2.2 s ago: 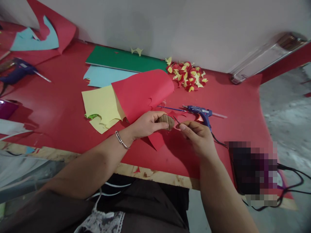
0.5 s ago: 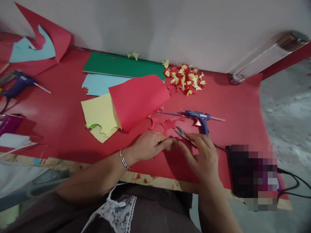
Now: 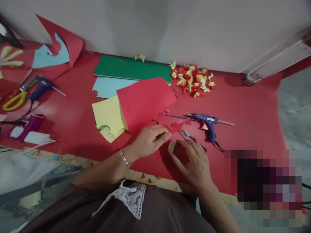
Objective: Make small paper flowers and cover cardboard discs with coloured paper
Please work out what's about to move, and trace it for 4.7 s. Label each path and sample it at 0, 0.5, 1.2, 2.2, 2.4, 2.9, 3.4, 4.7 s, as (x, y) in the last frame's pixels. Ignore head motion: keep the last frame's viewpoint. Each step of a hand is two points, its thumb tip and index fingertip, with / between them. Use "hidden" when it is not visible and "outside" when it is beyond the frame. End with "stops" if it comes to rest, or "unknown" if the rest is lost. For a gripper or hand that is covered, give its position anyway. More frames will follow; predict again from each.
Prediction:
larger cardboard disc: (173, 148) (148, 143) stops
smaller cardboard disc: hidden hidden hidden (137, 132) (136, 132) (168, 155) (172, 161) (184, 148)
red paper offcut: (173, 126) (173, 126) (173, 126) (173, 126) (173, 126) (173, 126) (178, 135) (183, 128)
large red paper sheet: (145, 102) (140, 90) (137, 89) stops
large scalloped yellow paper sheet: (109, 115) (109, 115) (107, 107) (110, 110) stops
left hand: (170, 135)/(166, 140) (131, 110)/(135, 104) (133, 122)/(133, 119) (137, 126)/(136, 123) (138, 133)/(135, 131) (167, 150)/(167, 149) (162, 142)/(162, 144) (173, 135)/(165, 122)
right hand: (172, 152)/(175, 142) (150, 151)/(152, 142) (161, 155)/(157, 152) (164, 154)/(160, 152) (165, 155)/(162, 152) (167, 160)/(171, 152) (170, 165)/(174, 155) (180, 154)/(184, 146)

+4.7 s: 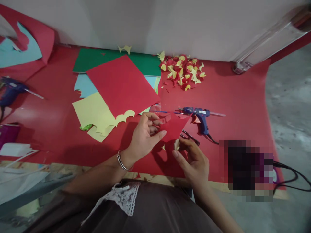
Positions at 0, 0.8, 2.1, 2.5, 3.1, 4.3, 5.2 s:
smaller cardboard disc: (176, 145) (176, 132) (164, 139) stops
red paper offcut: (173, 127) hidden (151, 110) (162, 121) (164, 128) (153, 121) (149, 126)
right hand: (173, 151)/(177, 142) (172, 137)/(178, 129) unknown

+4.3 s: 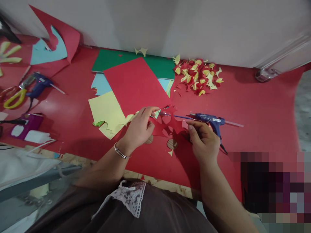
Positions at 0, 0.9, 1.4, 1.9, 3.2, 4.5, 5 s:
red paper offcut: (163, 124) (158, 129) stops
large red paper sheet: (136, 86) (138, 83) (140, 80) (132, 81) stops
large scalloped yellow paper sheet: (107, 111) (107, 111) (107, 111) (112, 108) (127, 34) (179, 91) (186, 91)
left hand: (147, 122)/(158, 110) (150, 109)/(150, 99) (151, 103)/(153, 97) (115, 94)/(111, 85) (138, 73)/(113, 38) (155, 104)/(155, 101) (156, 102)/(153, 101)
right hand: (190, 126)/(187, 124) (192, 127)/(189, 124) (192, 128)/(189, 124) (191, 127)/(188, 124) (189, 127)/(186, 124) (193, 125)/(192, 132) (200, 125)/(199, 131)

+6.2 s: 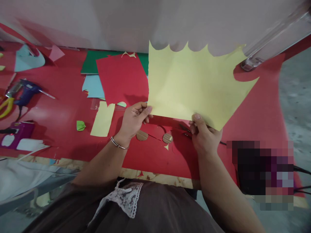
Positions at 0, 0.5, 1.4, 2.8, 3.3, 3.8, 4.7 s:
larger cardboard disc: (142, 135) (142, 135) (142, 135) (145, 135) (149, 142) (155, 152) (155, 152)
smaller cardboard disc: (167, 138) (167, 138) (167, 138) (167, 138) (168, 138) (149, 107) (149, 115)
red paper offcut: (153, 129) (153, 129) (154, 134) (132, 104) (132, 104) hidden hidden
large scalloped yellow paper sheet: (194, 84) (198, 86) (209, 84) (203, 89) (204, 89) (200, 90) (183, 92)
left hand: (155, 107)/(151, 111) (153, 106)/(152, 106) (157, 126)/(154, 122) (146, 138)/(146, 129) (169, 142)/(168, 138) (150, 110)/(143, 107) (152, 118)/(143, 111)

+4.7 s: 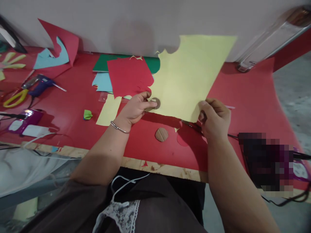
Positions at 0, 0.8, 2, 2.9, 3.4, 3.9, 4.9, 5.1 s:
smaller cardboard disc: (155, 104) (173, 111) (172, 109) (169, 106) (170, 108) (172, 111) stops
black thread snips: (193, 126) hidden hidden (192, 125) (192, 123) (186, 123) (193, 118) (190, 119)
large scalloped yellow paper sheet: (187, 78) (168, 93) (167, 93) (160, 94) (160, 94) stops
left hand: (158, 105)/(149, 99) (178, 107)/(165, 113) (175, 108)/(160, 111) (173, 106)/(165, 114) (174, 108)/(169, 109) (176, 111)/(173, 112) (177, 110)/(175, 109) (176, 110)/(175, 109)
right hand: (200, 101)/(201, 108) (172, 116)/(172, 108) (177, 110)/(183, 101) (192, 127)/(193, 126) (193, 125)/(195, 127) (193, 120)/(193, 123) (189, 122)/(194, 120) (184, 123)/(188, 118)

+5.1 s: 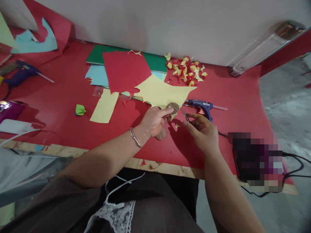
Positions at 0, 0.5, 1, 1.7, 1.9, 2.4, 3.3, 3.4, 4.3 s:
smaller cardboard disc: (173, 109) (175, 111) (177, 113) (178, 113) (177, 113) (177, 114) (177, 113) (177, 113) (173, 109)
large scalloped yellow paper sheet: (163, 92) (165, 92) (167, 94) (169, 95) (170, 96) (175, 99) (181, 101) (182, 102) (180, 98)
left hand: (177, 109)/(175, 108) (178, 110)/(177, 110) (178, 112)/(179, 111) (184, 113)/(176, 115) (184, 113)/(168, 116) (185, 115)/(165, 116) (181, 114)/(175, 102) (181, 115)/(174, 99) (176, 110)/(169, 104)
right hand: (183, 122)/(186, 117) (186, 120)/(184, 119) (187, 120)/(185, 121) (189, 120)/(186, 122) (188, 121)/(186, 124) (187, 122)/(185, 126) (188, 122)/(190, 130) (188, 121)/(192, 131) (187, 121)/(185, 127)

